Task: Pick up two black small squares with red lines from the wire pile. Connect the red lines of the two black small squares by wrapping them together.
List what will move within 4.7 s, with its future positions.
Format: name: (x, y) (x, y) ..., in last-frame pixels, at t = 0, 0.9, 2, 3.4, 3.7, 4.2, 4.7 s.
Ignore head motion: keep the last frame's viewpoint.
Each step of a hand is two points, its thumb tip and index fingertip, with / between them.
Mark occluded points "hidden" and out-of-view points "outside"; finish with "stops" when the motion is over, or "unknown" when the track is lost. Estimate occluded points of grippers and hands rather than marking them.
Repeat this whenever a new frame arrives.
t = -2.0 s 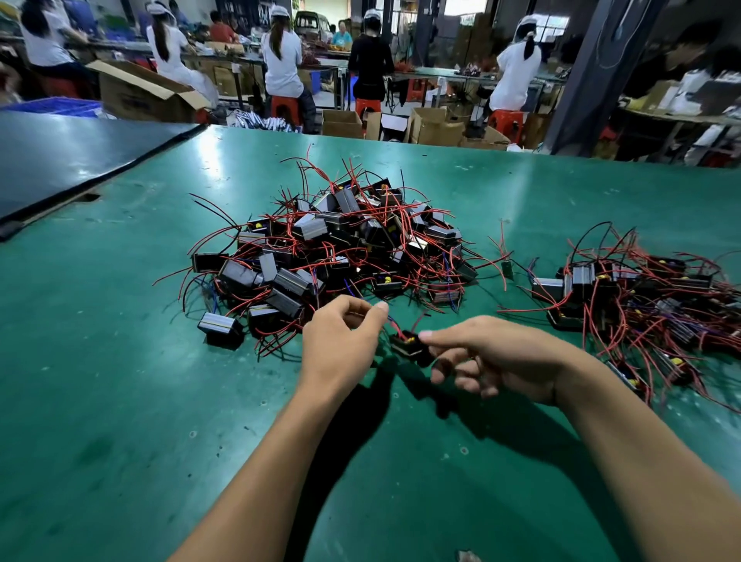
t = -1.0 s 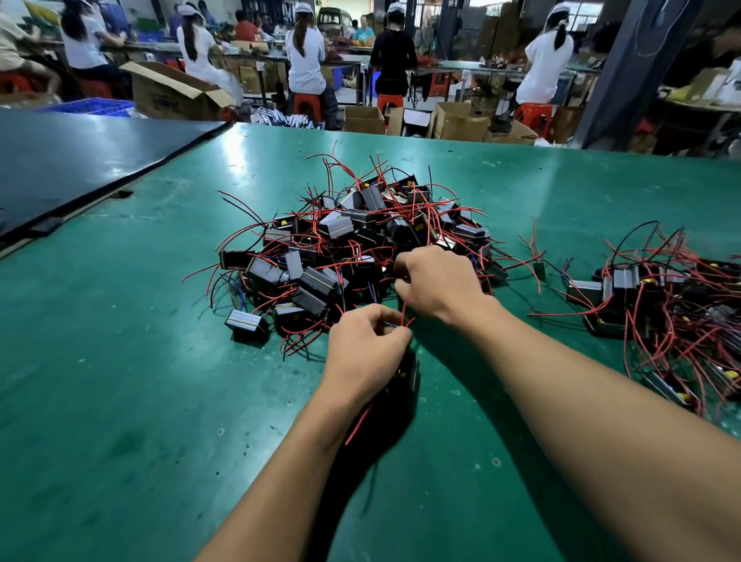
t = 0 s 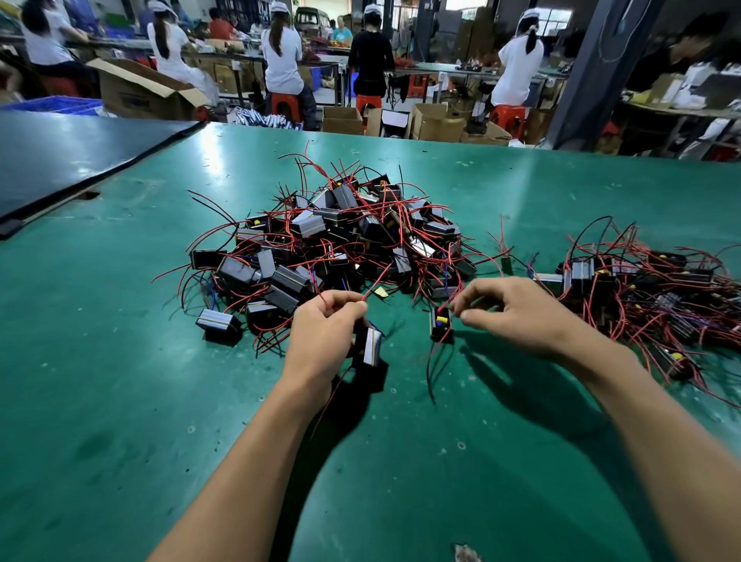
black module with red wires: (368, 345) (381, 362) (386, 374) (382, 374) (373, 367) (382, 379) (386, 384)
black module with red wires: (441, 322) (431, 413) (469, 357) (468, 351) (460, 373) hidden hidden
left hand: (363, 307)/(368, 304) (389, 316)/(391, 321) (404, 338)/(407, 323) (392, 326)/(393, 315) (390, 327)/(399, 324) (374, 278)/(411, 341) (414, 373)/(426, 342)
right hand: (461, 315)/(456, 316) (407, 380)/(439, 392) (470, 334)/(475, 341) (439, 363)/(445, 350) (418, 386)/(420, 378) (455, 334)/(456, 341) (434, 346)/(430, 345)

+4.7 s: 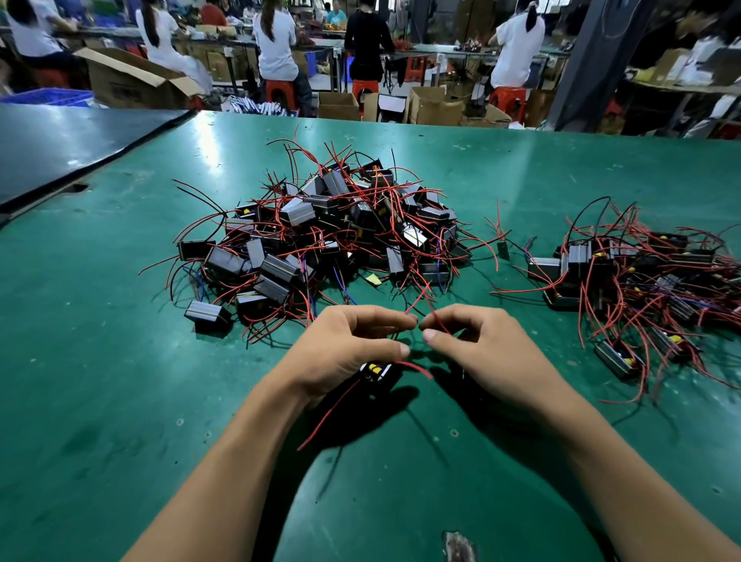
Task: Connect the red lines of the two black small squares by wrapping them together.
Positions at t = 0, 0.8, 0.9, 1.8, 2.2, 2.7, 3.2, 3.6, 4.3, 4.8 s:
black module with red wires: (376, 372) (389, 362) (377, 366) hidden hidden hidden hidden hidden hidden hidden
left hand: (405, 361)/(416, 329) (410, 329)/(405, 318) (405, 323)/(399, 316) (399, 299)/(417, 295) (405, 301)/(423, 287) (421, 300)/(425, 295) (424, 306)/(425, 306) (427, 315)/(429, 310) (426, 315)/(427, 311) (420, 316)/(426, 316)
right hand: (425, 333)/(422, 333) (433, 316)/(433, 325) (437, 314)/(437, 326) (435, 313)/(429, 318) (428, 317)/(421, 320) (426, 320)/(418, 326) (428, 310)/(426, 291) (433, 304)/(437, 321) (434, 312)/(435, 316) (429, 314)/(430, 330)

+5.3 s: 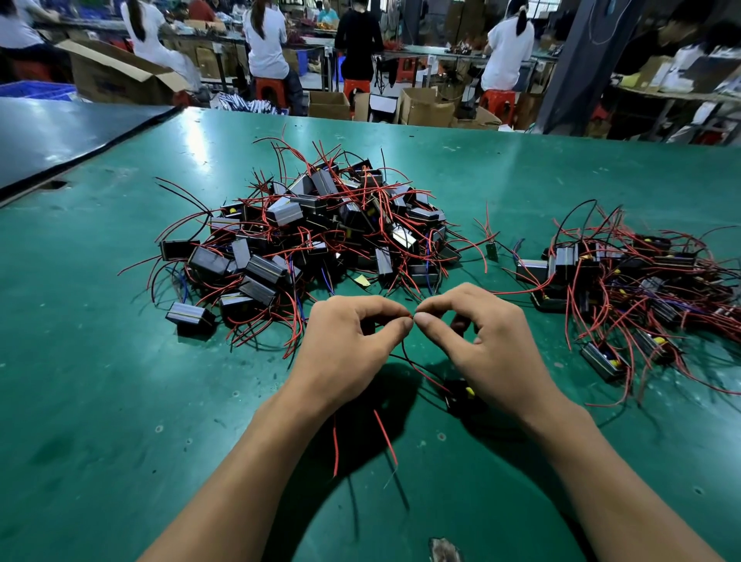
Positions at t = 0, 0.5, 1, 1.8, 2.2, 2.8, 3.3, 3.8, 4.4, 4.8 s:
black module with red wires: hidden hidden hidden (353, 371) (356, 370) (349, 392) (355, 390) (358, 381) stops
black module with red wires: (465, 396) (468, 400) (468, 399) (460, 403) (471, 407) (462, 409) (458, 411) (458, 415) (453, 415) (447, 419)
left hand: (408, 319)/(411, 317) (408, 318)/(412, 318) (410, 319)/(414, 315) (388, 326)/(393, 314) (379, 327)/(386, 291) (405, 314)/(414, 313) (410, 322)/(412, 305) (402, 314)/(405, 305) (405, 312)/(415, 307) (412, 310)/(411, 310)
right hand: (418, 318)/(420, 314) (418, 321)/(417, 309) (416, 322)/(414, 330) (411, 353)/(400, 337) (418, 327)/(400, 329) (416, 314)/(406, 320) (414, 317)/(405, 324) (414, 318)/(408, 327) (414, 319)/(409, 330) (413, 323)/(401, 332)

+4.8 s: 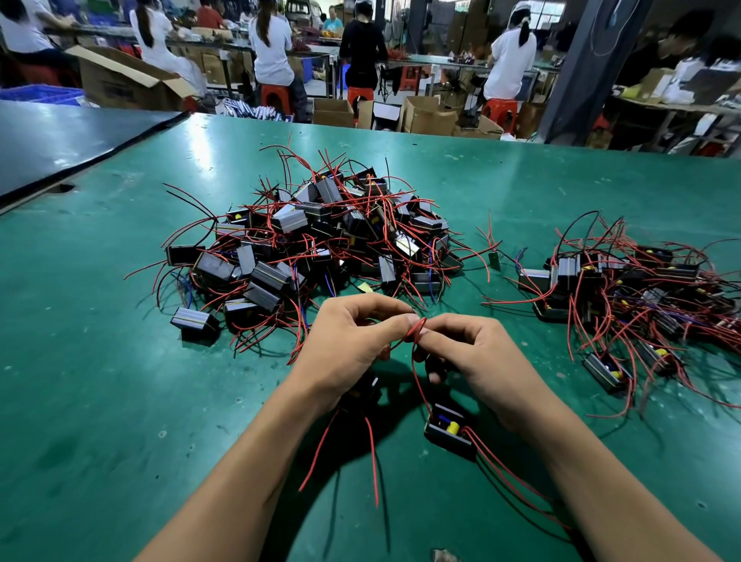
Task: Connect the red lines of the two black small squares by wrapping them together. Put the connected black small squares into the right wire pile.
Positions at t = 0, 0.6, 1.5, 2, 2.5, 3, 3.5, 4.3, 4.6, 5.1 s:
black module with red wires: (361, 392) (361, 393) (342, 405) (341, 405) (341, 403) (341, 403) (341, 404) (406, 356) (409, 360) (424, 364)
black module with red wires: (450, 430) (452, 440) (450, 475) (443, 465) (440, 466) (438, 464) (438, 468) (443, 404) (440, 400) (452, 367)
left hand: (416, 319)/(415, 319) (414, 321)/(412, 324) (413, 348)/(414, 351) (410, 336)/(411, 342) (410, 339)/(411, 340) (409, 336)/(407, 338) (411, 340)/(412, 341) (387, 327)/(399, 329) (387, 337)/(399, 339) (394, 335)/(408, 345)
right hand: (417, 332)/(405, 341) (420, 319)/(413, 310) (415, 338)/(418, 347) (415, 341)/(407, 319) (418, 332)/(416, 340) (415, 338)/(417, 324) (418, 333)/(420, 344) (478, 287)/(481, 304) (403, 370)/(446, 375) (412, 381)/(438, 338)

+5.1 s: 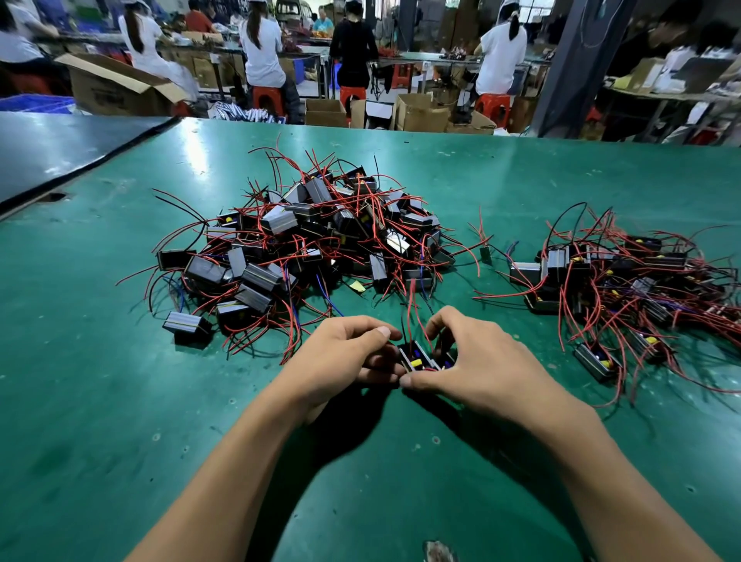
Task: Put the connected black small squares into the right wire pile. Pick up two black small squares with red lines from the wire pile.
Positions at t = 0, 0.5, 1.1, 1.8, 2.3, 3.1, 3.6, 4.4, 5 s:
black module with red wires: (415, 359) (447, 325) (553, 240) hidden hidden hidden hidden hidden hidden
black module with red wires: (442, 362) (469, 331) (577, 242) hidden hidden hidden hidden hidden hidden
black module with red wires: hidden hidden hidden hidden hidden (419, 252) (396, 399) stops
black module with loose casing: (419, 220) (419, 220) (419, 220) (419, 220) (419, 220) (419, 220) (419, 220) (423, 215) (486, 200)
left hand: (384, 331)/(399, 341) (383, 332)/(394, 339) (380, 333)/(391, 338) (382, 334)/(394, 339) (382, 335)/(393, 341) (362, 289)/(374, 292) (388, 340)/(401, 327) (395, 370)/(404, 360) (385, 336)/(400, 339)
right hand: (403, 376)/(428, 333) (437, 332)/(452, 306) (547, 242)/(578, 226) (588, 244)/(625, 221) (452, 255)/(449, 228) (397, 233)/(415, 246) (436, 229)/(441, 236) (419, 208)/(430, 214) (494, 202)/(466, 215)

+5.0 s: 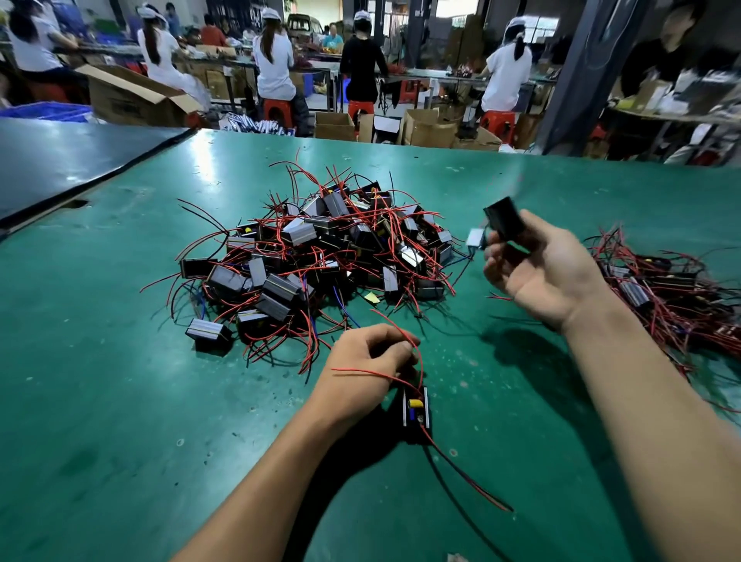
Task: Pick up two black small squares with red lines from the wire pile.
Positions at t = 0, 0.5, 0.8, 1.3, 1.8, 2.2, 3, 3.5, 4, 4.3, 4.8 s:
black module with red wires: (416, 409) (415, 408) (415, 407) (395, 380) (399, 383) (399, 382) hidden hidden hidden hidden hidden
black module with loose casing: (504, 218) (461, 299) (484, 269) (485, 270) (473, 280) (462, 289) (447, 303) (454, 286) (434, 296) (428, 297) (427, 299)
left hand: (403, 348)/(417, 351) (405, 341)/(410, 331) (399, 325)/(406, 300) (398, 309)/(386, 293) (421, 330)/(419, 323) (422, 325)/(445, 339) (431, 347)/(433, 335) (445, 352)/(438, 330) (411, 300)/(417, 299) (407, 302)/(411, 294) (410, 306)/(407, 285)
right hand: (511, 220)/(484, 232) (470, 287)/(448, 294) (491, 262)/(466, 277) (495, 263)/(459, 275) (488, 269)/(453, 292) (476, 276)/(451, 291) (452, 297)/(438, 299) (466, 285)/(448, 280) (444, 301)/(431, 295) (431, 311)/(429, 289) (420, 321)/(425, 288)

